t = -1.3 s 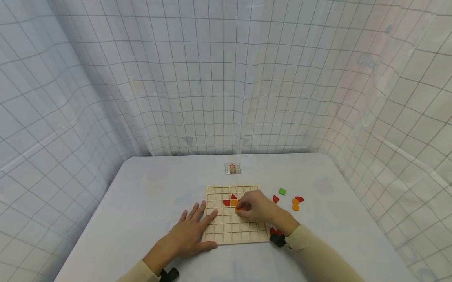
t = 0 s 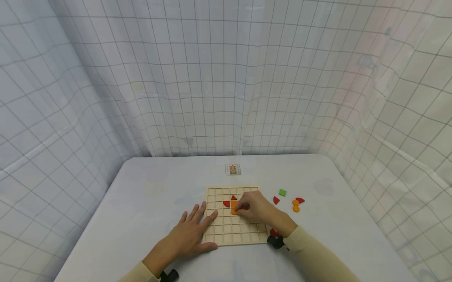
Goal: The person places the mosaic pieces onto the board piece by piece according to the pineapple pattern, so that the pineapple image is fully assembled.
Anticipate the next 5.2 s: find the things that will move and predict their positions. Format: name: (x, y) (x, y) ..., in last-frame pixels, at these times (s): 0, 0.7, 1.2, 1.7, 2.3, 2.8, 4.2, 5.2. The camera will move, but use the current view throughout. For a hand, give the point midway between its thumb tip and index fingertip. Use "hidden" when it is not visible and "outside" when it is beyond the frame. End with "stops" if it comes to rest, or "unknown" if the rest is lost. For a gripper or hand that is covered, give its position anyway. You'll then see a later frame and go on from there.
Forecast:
red quarter-circle tile: (276, 200) (276, 200) (276, 200) (276, 199) (276, 199) (274, 199) (255, 204) (245, 210)
right hand: (228, 212) (245, 202) (261, 200) (266, 201) (266, 201) (266, 201) (248, 205) (238, 212)

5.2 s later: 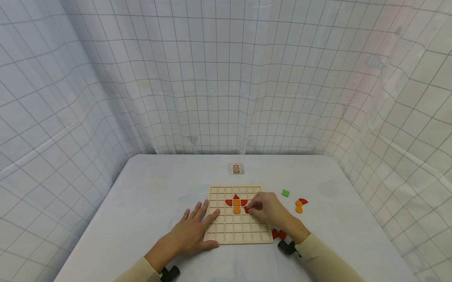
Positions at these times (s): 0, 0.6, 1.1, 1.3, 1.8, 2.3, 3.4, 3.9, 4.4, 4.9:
red quarter-circle tile: (275, 233) (275, 233) (275, 233) (275, 233) (275, 233) (275, 233) (275, 232) (275, 231) (275, 224) (271, 215)
right hand: (241, 211) (239, 214) (238, 213) (237, 213) (245, 210) (261, 222) (265, 232) (265, 232) (265, 227) (262, 218)

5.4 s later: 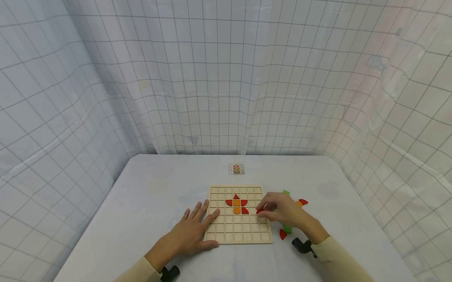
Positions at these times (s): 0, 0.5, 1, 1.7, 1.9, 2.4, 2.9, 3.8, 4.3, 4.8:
red quarter-circle tile: (260, 211) (248, 206) (236, 205) (229, 209) stops
right hand: (250, 213) (239, 209) (228, 205) (221, 206) (221, 206) (220, 207) (221, 210) (229, 205) (243, 200) (257, 196)

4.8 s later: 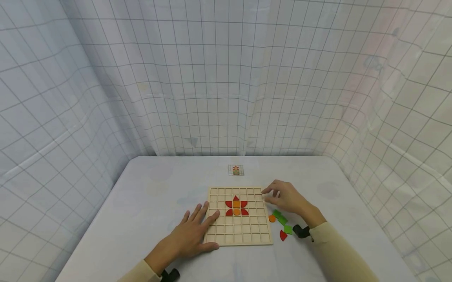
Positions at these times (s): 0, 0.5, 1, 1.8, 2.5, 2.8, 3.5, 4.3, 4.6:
green square tile: (286, 194) (286, 194) (286, 194) (286, 194) (286, 194) (286, 194) (279, 195) (251, 212) (243, 217)
right hand: (257, 197) (267, 194) (273, 195) (279, 198) (284, 199) (282, 198) (273, 197) (246, 215) (238, 219)

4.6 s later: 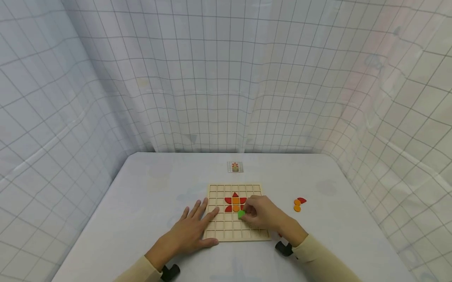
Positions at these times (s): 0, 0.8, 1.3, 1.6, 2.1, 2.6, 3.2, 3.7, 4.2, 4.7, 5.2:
orange circle tile: (297, 208) (297, 208) (297, 208) (297, 208) (297, 208) (297, 208) (297, 208) (297, 207) (297, 207) (287, 206) (263, 212)
right hand: (236, 215) (232, 217) (231, 217) (230, 217) (237, 214) (261, 207) (287, 203) (288, 206) (287, 207) (276, 207) (254, 214)

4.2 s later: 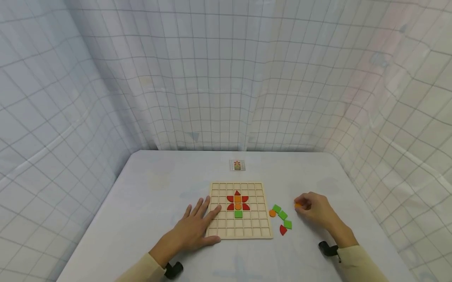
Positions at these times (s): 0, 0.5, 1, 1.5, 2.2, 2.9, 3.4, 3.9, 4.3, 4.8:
orange circle tile: (298, 206) (288, 205) (265, 211) (250, 214) stops
right hand: (288, 206) (278, 206) (255, 212) (242, 218) (238, 215) (260, 202) (288, 198) (291, 203) (288, 203) (285, 202)

